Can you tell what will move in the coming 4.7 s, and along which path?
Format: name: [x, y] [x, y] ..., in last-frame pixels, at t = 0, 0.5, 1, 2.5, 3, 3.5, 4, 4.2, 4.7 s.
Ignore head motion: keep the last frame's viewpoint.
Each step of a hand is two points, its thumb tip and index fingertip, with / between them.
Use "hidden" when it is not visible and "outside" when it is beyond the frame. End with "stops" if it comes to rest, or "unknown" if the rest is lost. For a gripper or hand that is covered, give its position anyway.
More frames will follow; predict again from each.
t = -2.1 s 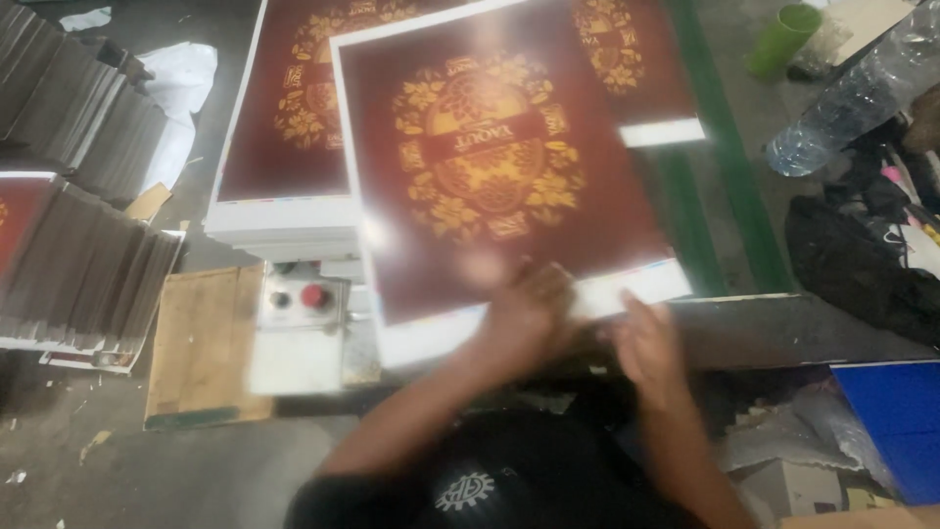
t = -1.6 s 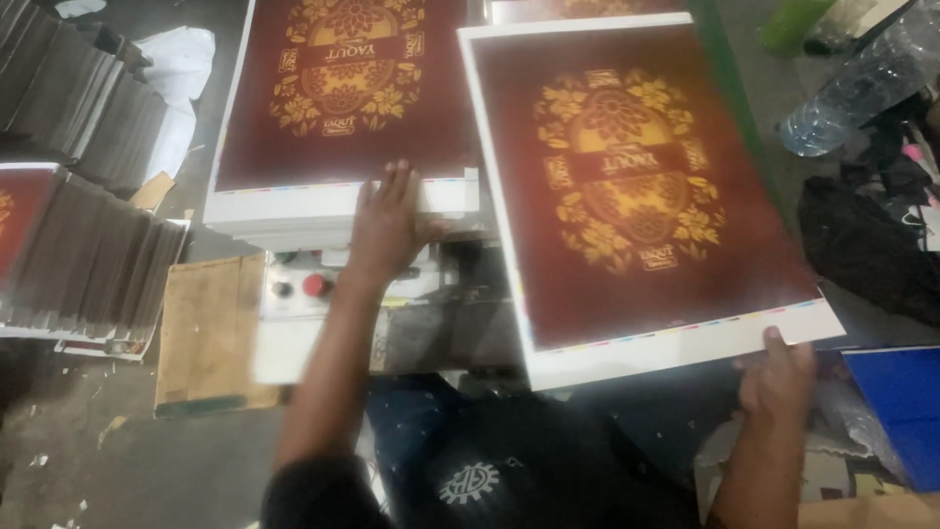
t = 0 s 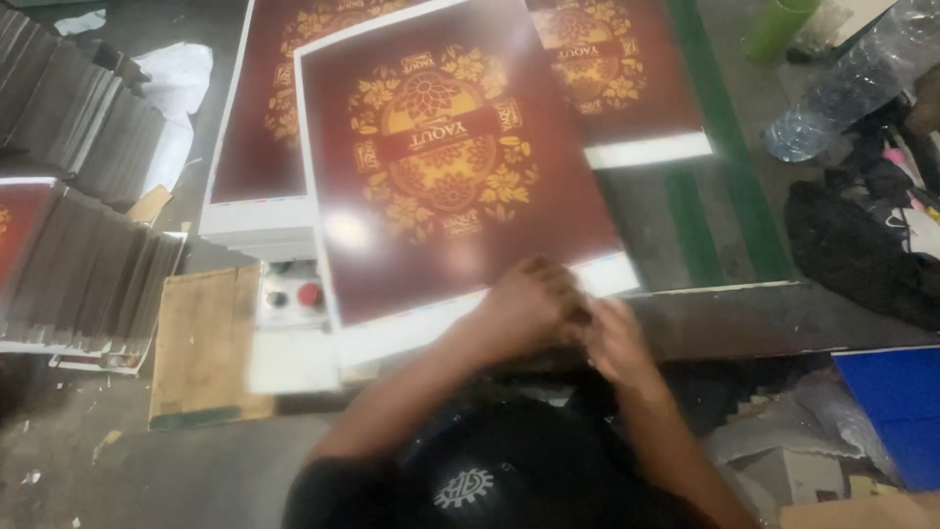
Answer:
red and gold printed sheet: [444, 169] [591, 185] [635, 219] [578, 54] [578, 54] [578, 54] hidden hidden hidden
red and gold printed sheet: [272, 96] [272, 96] [345, 85] [529, 178] [632, 224] [604, 177] [608, 114] [608, 114] hidden
red and gold printed sheet: hidden hidden hidden [306, 84] [350, 79] [364, 108] [397, 146] [431, 162] [562, 175]
left hand: [574, 331]/[566, 304] [418, 224]/[397, 181] [392, 194]/[388, 202] [445, 211]/[441, 215] [409, 208]/[398, 191] [404, 204]/[405, 222] [499, 282]/[488, 288] [559, 318]/[542, 317] [476, 268]/[467, 264]
right hand: [593, 298]/[573, 291] [758, 328]/[760, 308] [776, 346]/[789, 326] [700, 304]/[700, 291] [786, 356]/[787, 340] [721, 288]/[729, 278] [662, 279]/[669, 270] [593, 329]/[585, 307] [712, 313]/[708, 302]

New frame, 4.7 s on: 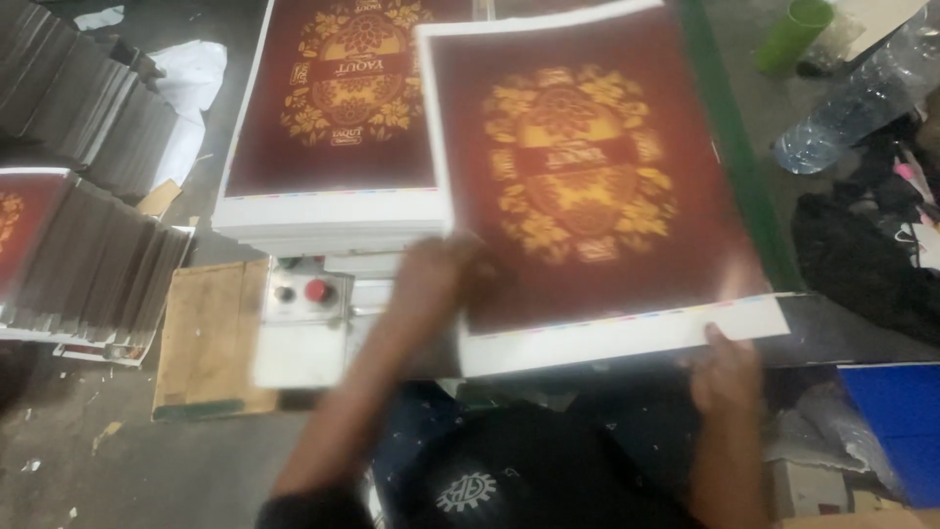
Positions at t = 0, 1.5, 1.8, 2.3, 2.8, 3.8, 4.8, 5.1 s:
red and gold printed sheet: [576, 176] [631, 134] [631, 134] [631, 134] [631, 134] [631, 134] hidden hidden
red and gold printed sheet: [352, 81] [403, 136] [442, 168] [521, 193] [623, 208] [613, 149] [593, 37] [593, 37]
red and gold printed sheet: hidden [269, 113] [269, 113] [269, 113] [269, 113] [382, 123] [547, 185] [617, 209]
left hand: [482, 266]/[473, 262] [474, 267]/[464, 272] [571, 331]/[546, 325] [466, 239]/[448, 245] [419, 219]/[405, 176] [454, 236]/[450, 239] [445, 244]/[439, 253] [426, 232]/[412, 182]
right hand: [713, 318]/[708, 307] [699, 296]/[707, 282] [582, 343]/[561, 336] [676, 324]/[669, 322] [771, 359]/[773, 344] [713, 258]/[709, 253] [686, 331]/[681, 323] [758, 352]/[770, 328]

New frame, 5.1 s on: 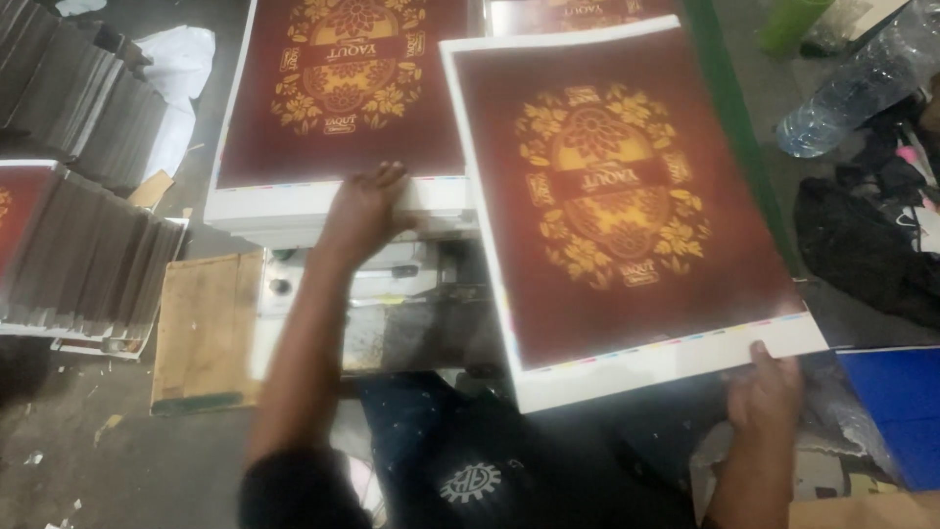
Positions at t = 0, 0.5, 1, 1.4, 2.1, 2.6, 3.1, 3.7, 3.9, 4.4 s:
red and gold printed sheet: [614, 198] [633, 215] [612, 146] [591, 31] [591, 31] [591, 31] [591, 31] hidden hidden hidden
red and gold printed sheet: [350, 66] [358, 62] [382, 101] [426, 145] [566, 178] [645, 213] [622, 185] [619, 98] stops
red and gold printed sheet: hidden hidden [241, 102] [241, 102] [241, 102] [353, 62] [375, 93] [423, 143] [444, 163] [573, 178]
left hand: [421, 223]/[406, 172] [387, 164]/[396, 175] [444, 231]/[449, 229] [547, 304]/[530, 308] [420, 191]/[419, 191] [409, 197]/[401, 171] [420, 193]/[417, 214] [544, 294]/[526, 288] [584, 330]/[566, 313] [415, 187]/[411, 172]
right hand: [755, 342]/[767, 318] [757, 351]/[756, 350] [715, 251]/[718, 242] [613, 310]/[604, 292] [726, 320]/[725, 299] [780, 355]/[776, 345] [736, 311]/[739, 303] [610, 308]/[601, 287] [593, 305]/[581, 306] [733, 324]/[734, 311]

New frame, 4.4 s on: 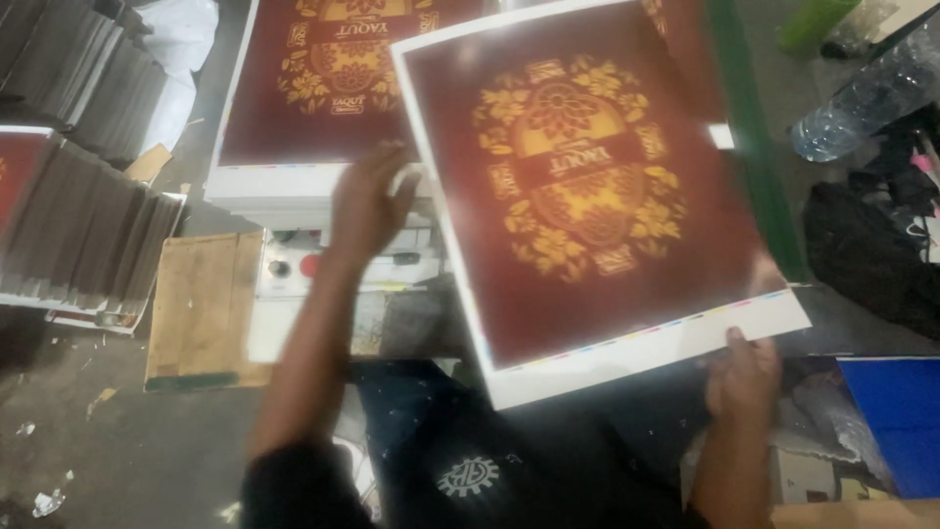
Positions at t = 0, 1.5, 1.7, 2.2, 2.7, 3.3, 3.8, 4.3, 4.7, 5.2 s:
red and gold printed sheet: [580, 176] [629, 116] [629, 116] [629, 116] [629, 116] [629, 116] hidden hidden hidden hidden
red and gold printed sheet: [338, 51] [401, 116] [442, 135] [544, 163] [647, 211] [632, 204] [674, 56] stops
red and gold printed sheet: hidden [251, 88] [251, 88] [251, 88] [251, 88] [375, 78] [374, 99] [479, 155] [544, 173] [661, 212]
left hand: [417, 179]/[414, 163] [473, 243]/[463, 253] [552, 295]/[532, 294] [475, 229]/[468, 231] [424, 203]/[411, 163] [402, 174]/[403, 196] [423, 225]/[420, 226] [582, 349]/[573, 330] [460, 249]/[465, 235] [441, 180]/[399, 128]
right hand: [733, 329]/[735, 315] [693, 295]/[706, 283] [611, 312]/[603, 286] [670, 311]/[661, 310] [759, 355]/[760, 344] [738, 339]/[732, 339] [712, 277]/[722, 266] [591, 322]/[571, 317] [674, 321]/[666, 328] [778, 374]/[781, 360]

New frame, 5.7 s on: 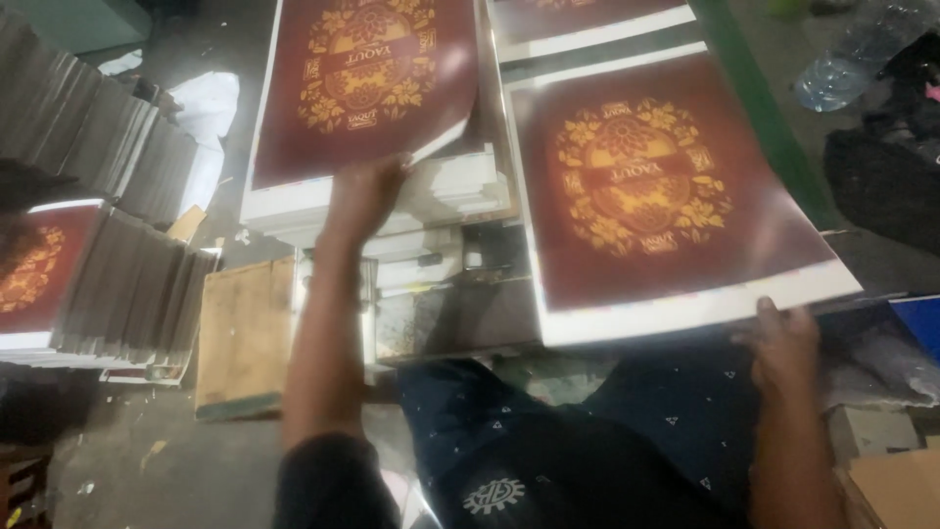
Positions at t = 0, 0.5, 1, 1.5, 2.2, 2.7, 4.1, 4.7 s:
red and gold printed sheet: [639, 184] [653, 73] [653, 73] [653, 73] [653, 73] hidden hidden hidden
red and gold printed sheet: [367, 71] [352, 75] [500, 133] [624, 176] [661, 185] [631, 126] [592, 14] [592, 14]
red and gold printed sheet: hidden hidden [304, 69] [304, 69] [370, 55] [401, 102] [638, 181] [644, 172]
red and gold printed sheet: hidden hidden hidden hidden hidden [278, 79] [278, 79] [384, 59]
left hand: [414, 173]/[408, 168] [378, 176]/[381, 179] [580, 316]/[574, 305] [427, 190]/[430, 180] [370, 145]/[375, 149] [424, 223]/[430, 220] [430, 212]/[396, 171] [391, 167]/[399, 166]
right hand: [768, 305]/[768, 306] [718, 203]/[720, 204] [586, 296]/[573, 280] [758, 308]/[758, 298] [777, 317]/[779, 305] [735, 211]/[738, 215] [784, 320]/[785, 307] [762, 297]/[763, 286]

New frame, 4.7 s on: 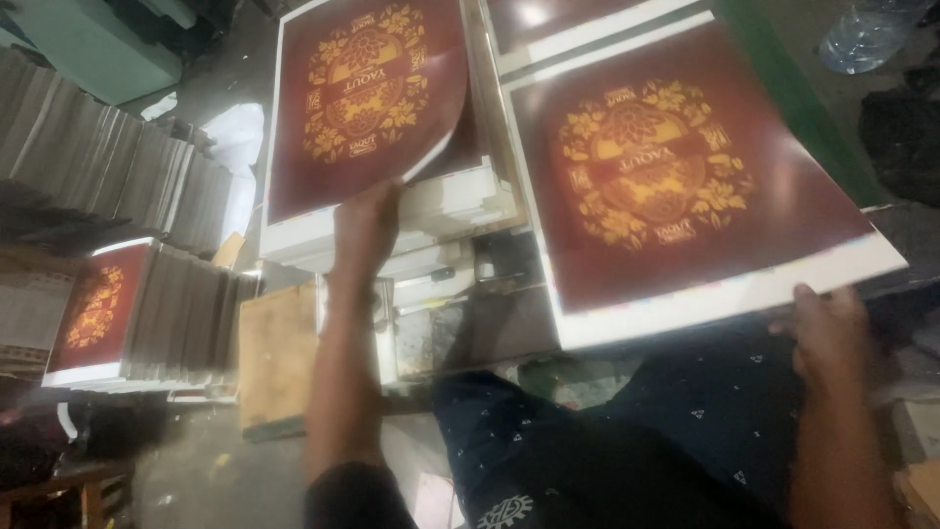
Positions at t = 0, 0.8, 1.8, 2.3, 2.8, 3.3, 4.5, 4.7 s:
red and gold printed sheet: [654, 169] [571, 11] [571, 11] [571, 11] hidden hidden hidden hidden
red and gold printed sheet: [367, 91] [451, 151] [670, 173] [655, 168] [622, 83] stops
red and gold printed sheet: hidden [314, 63] [314, 63] [358, 90] [390, 136] [451, 168] [670, 201] [646, 193]
red and gold printed sheet: hidden hidden hidden hidden [274, 145] [274, 145] [352, 97] [354, 110]
left hand: [393, 191]/[400, 189] [568, 303]/[552, 303] [427, 224]/[407, 191] [367, 187]/[370, 190] [438, 249]/[435, 254] [592, 317]/[586, 307] [373, 193]/[379, 191] [396, 220]/[401, 222]
right hand: [801, 290]/[802, 277] [622, 315]/[606, 303] [826, 322]/[835, 306] [804, 305]/[810, 293] [753, 217]/[774, 208] [627, 298]/[604, 296] [857, 330]/[865, 320] [815, 302]/[815, 299]

